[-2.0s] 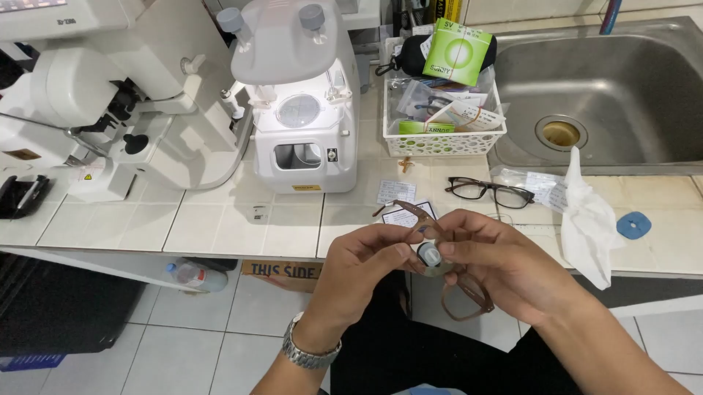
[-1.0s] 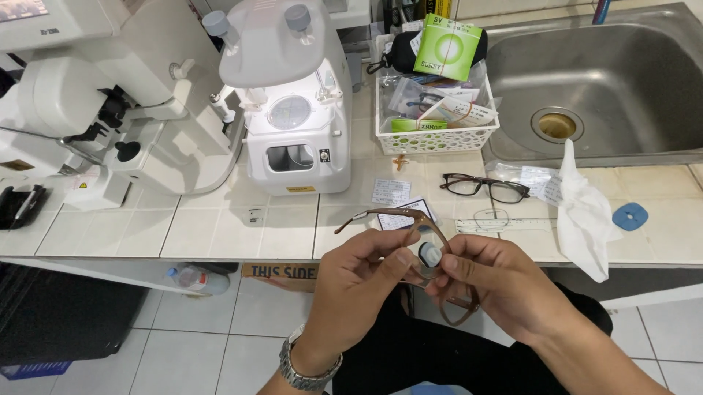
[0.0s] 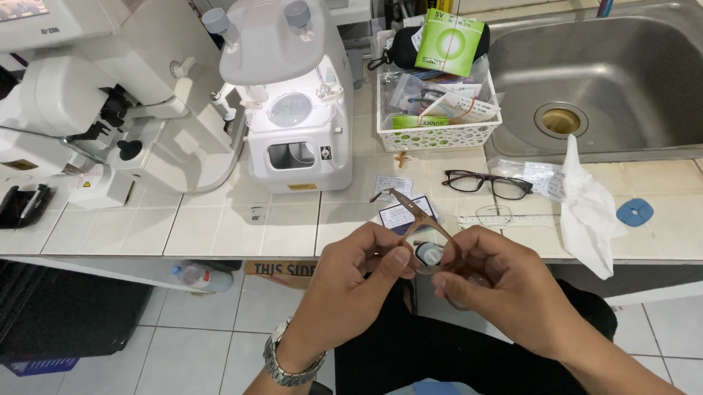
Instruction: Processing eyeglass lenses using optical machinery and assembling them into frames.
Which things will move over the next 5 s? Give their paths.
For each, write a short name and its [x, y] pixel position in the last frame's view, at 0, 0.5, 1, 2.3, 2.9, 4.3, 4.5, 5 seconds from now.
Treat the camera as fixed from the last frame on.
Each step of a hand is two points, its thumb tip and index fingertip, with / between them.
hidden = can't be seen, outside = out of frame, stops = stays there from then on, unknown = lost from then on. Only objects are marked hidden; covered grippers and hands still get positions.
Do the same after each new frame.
brown eyeglass frame: [442, 255] [447, 252] [440, 249] [450, 224] [430, 181] [428, 162] [435, 162] [419, 188]
small black and grey lens block: [428, 253] hidden hidden hidden [417, 164] [409, 152] [408, 160] [395, 202]
left hand: [407, 250]/[407, 257] [427, 269]/[427, 272] [421, 272]/[418, 278] [419, 240]/[417, 251] [405, 185]/[405, 190] [398, 165]/[401, 178] [385, 163]/[388, 179] [378, 194]/[406, 183]
right hand: [439, 281]/[445, 268] [434, 256]/[430, 252] [428, 263]/[429, 264] [428, 229]/[426, 231] [419, 190]/[433, 186] [424, 172]/[426, 177] [433, 162]/[418, 163] [421, 167]/[397, 153]

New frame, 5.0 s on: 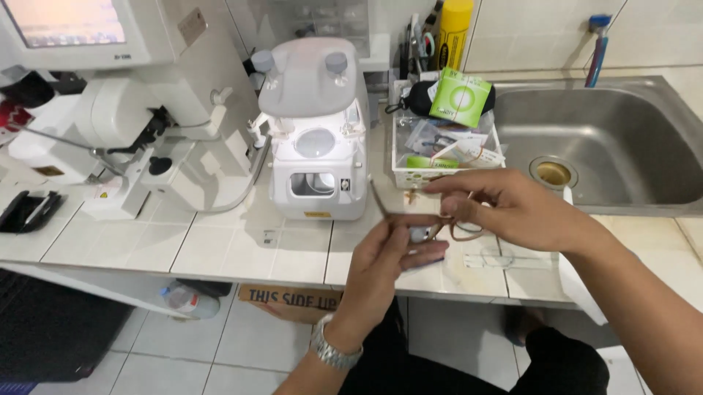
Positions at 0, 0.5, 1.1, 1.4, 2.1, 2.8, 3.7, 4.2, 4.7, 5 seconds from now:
brown eyeglass frame: [442, 222] [444, 219] [424, 219] [417, 199] [428, 218] [473, 307] [483, 300] [438, 235] [410, 242] [405, 246]
small black and grey lens block: [418, 233] [411, 225] [398, 227] [389, 205] [405, 196] [485, 267] [486, 255] [564, 207] [492, 212] [460, 234]
metal deblocking pliers: hidden hidden [412, 40] [440, 132] [512, 369] [527, 270] [523, 259] [560, 253] [487, 247] [468, 275]
left hand: [405, 224]/[429, 216] [395, 218]/[419, 210] [380, 211]/[405, 209] [377, 202]/[392, 180] [387, 201]/[408, 169] [460, 245]/[485, 227] [491, 277]/[501, 236] [420, 226]/[422, 207] [383, 252]/[374, 248] [397, 258]/[382, 225]
right hand: [446, 203]/[421, 189] [441, 27]/[435, 10] [411, 42]/[416, 35] unknown

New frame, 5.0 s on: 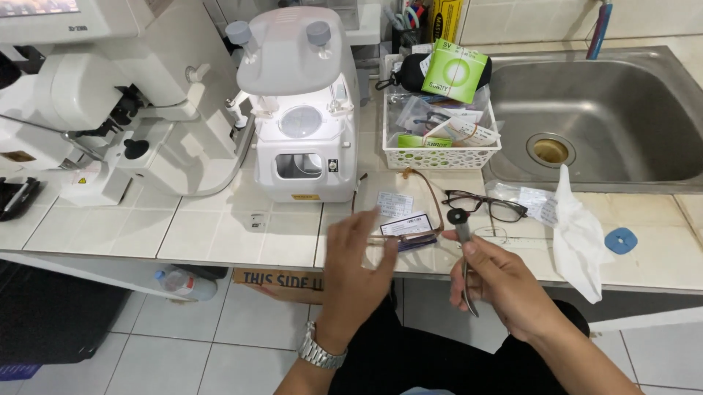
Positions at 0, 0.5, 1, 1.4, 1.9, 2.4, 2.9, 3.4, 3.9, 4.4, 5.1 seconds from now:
small black and grey lens block: [457, 216] [368, 216] [310, 237] [281, 226] [224, 221] [214, 219] hidden hidden hidden hidden hidden
metal deblocking pliers: [465, 258] [456, 223] outside [441, 32] hidden hidden hidden hidden hidden hidden hidden
lens blocker swing arm: [235, 110] [235, 110] [235, 110] [235, 110] [235, 106] [275, 115] [298, 111] [304, 112] [301, 110] [237, 112] [238, 111]
left hand: [393, 242]/[377, 208] [372, 221]/[366, 200] [304, 233]/[305, 223] [271, 223]/[272, 214] [232, 217]/[210, 202] [210, 210]/[202, 197] [215, 48]/[227, 45] [236, 33]/[245, 40] [226, 28]/[247, 33] [207, 112]/[229, 103] [253, 227]/[247, 209]
right hand: [466, 246]/[441, 236] [455, 222]/[451, 238] outside [434, 20]/[456, 17] [242, 26]/[250, 9] [241, 37]/[255, 26] [246, 41]/[248, 32] [254, 52]/[249, 44] [244, 48]/[246, 40] [218, 28]/[239, 13] [342, 149]/[345, 139]

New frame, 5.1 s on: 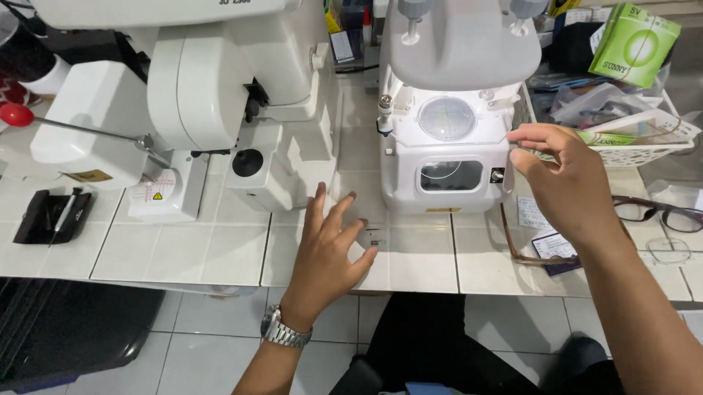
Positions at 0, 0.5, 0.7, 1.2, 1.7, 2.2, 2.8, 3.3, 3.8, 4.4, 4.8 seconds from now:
left hand: [376, 247]/[364, 224] [398, 247]/[384, 225] [383, 213]/[374, 187] [408, 146]/[419, 118] stops
right hand: [520, 155]/[506, 139] [521, 158]/[508, 139] [519, 150]/[503, 131] [494, 140]/[478, 118] stops

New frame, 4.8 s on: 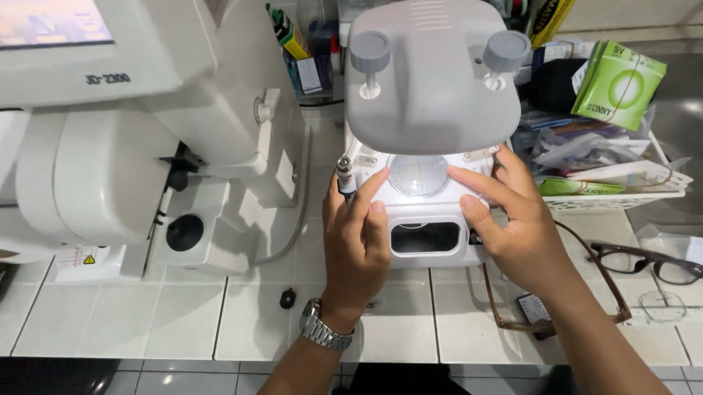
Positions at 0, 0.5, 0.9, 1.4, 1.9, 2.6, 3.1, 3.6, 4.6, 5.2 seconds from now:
round uncut clear lens: [418, 174] [417, 175] [414, 178] [414, 178] [414, 178] [414, 178] [414, 178] [414, 178] [353, 188] [362, 201]
lens blocker swing arm: [345, 172] [345, 172] [345, 172] [341, 177] [417, 170] [417, 170] [418, 173] [417, 175] [352, 175] [354, 188]
left hand: [370, 207]/[387, 172] [371, 210]/[385, 174] [367, 220]/[370, 178] [328, 220]/[341, 199] [310, 146]/[320, 124] [350, 66]/[349, 82] [348, 72]/[350, 63] [344, 70]/[350, 69] [320, 171]/[350, 186] [355, 179]/[360, 192]
right hand: [467, 200]/[453, 174] [468, 202]/[451, 176] [543, 167]/[525, 156] [327, 52]/[376, 51] [360, 66]/[360, 56] [363, 82]/[354, 73] [352, 90]/[346, 81] [353, 91]/[347, 76] [336, 56]/[361, 50] [383, 191]/[390, 199]

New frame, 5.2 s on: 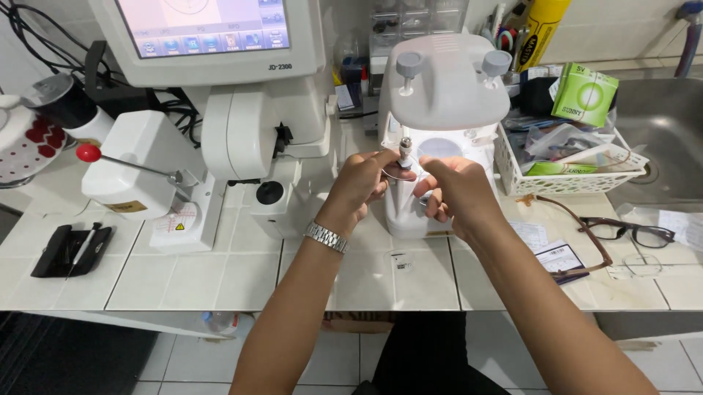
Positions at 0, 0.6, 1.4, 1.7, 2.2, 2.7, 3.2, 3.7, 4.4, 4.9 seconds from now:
round uncut clear lens: [402, 172] [398, 173] [491, 313] [635, 336] outside outside outside outside outside outside
small clear lens template: [400, 262] [400, 262] [400, 262] [381, 264] outside outside outside outside outside outside
left hand: [399, 151]/[401, 164] [396, 158]/[398, 166] [431, 288]/[408, 255] [394, 273]/[382, 260] outside outside outside outside outside outside
right hand: [420, 160]/[422, 173] [409, 166]/[405, 175] [507, 323]/[505, 332] [669, 352]/[666, 349] outside outside outside outside outside outside

